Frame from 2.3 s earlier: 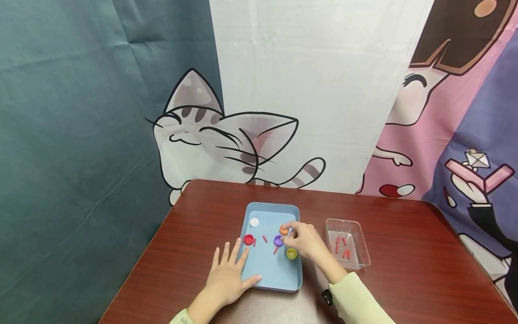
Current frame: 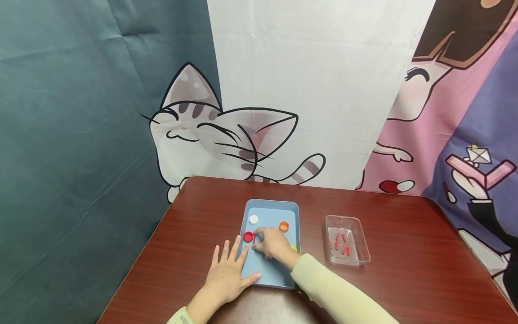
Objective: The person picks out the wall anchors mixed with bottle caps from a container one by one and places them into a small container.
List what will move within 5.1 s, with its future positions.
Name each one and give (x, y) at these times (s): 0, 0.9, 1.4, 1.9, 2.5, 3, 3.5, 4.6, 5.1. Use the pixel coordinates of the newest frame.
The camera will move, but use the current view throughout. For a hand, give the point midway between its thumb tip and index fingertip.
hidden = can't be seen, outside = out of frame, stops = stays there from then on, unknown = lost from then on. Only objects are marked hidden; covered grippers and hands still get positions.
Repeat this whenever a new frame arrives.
small red wall anchor: (254, 239) (254, 238) (257, 236) (263, 237) (282, 229) (305, 227) (325, 225) (329, 226) hidden
right hand: (252, 242) (252, 243) (256, 242) (261, 241) (282, 235) (306, 231) (326, 229) (330, 229) (311, 226)

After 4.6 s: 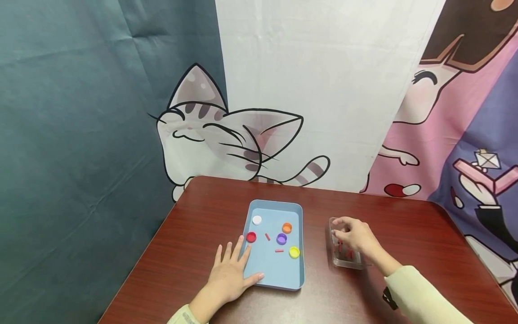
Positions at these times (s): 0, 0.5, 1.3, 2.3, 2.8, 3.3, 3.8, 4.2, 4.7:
small red wall anchor: (267, 237) (267, 237) (267, 237) (267, 237) (267, 237) (267, 236) (267, 234) (274, 232) (287, 228)
right hand: (334, 231) (314, 228) (290, 229) (269, 235) (266, 238) (266, 240) (267, 238) (274, 234) (287, 231)

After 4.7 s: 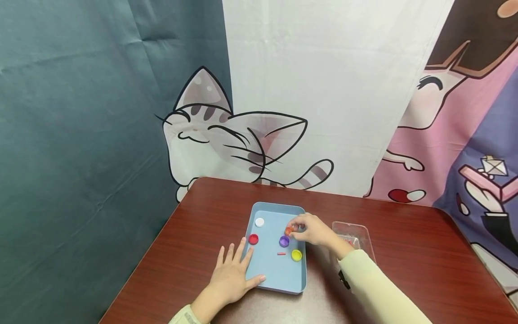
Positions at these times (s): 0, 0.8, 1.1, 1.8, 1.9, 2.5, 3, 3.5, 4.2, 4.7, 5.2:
small red wall anchor: (290, 230) (319, 229) (329, 229) (350, 235) (352, 235) hidden hidden hidden hidden hidden hidden
right hand: (290, 233) (320, 233) (330, 234) (351, 239) (352, 239) (362, 240) (345, 240) (323, 240) (300, 244) (287, 251) (283, 254)

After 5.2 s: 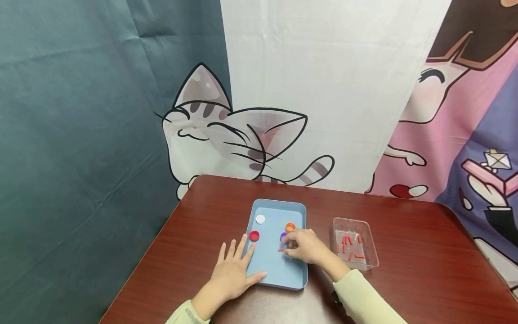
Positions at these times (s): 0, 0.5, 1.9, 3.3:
small red wall anchor: (282, 250) (282, 250) (289, 242) (348, 232)
right hand: (283, 251) (281, 253) (289, 247) (349, 237)

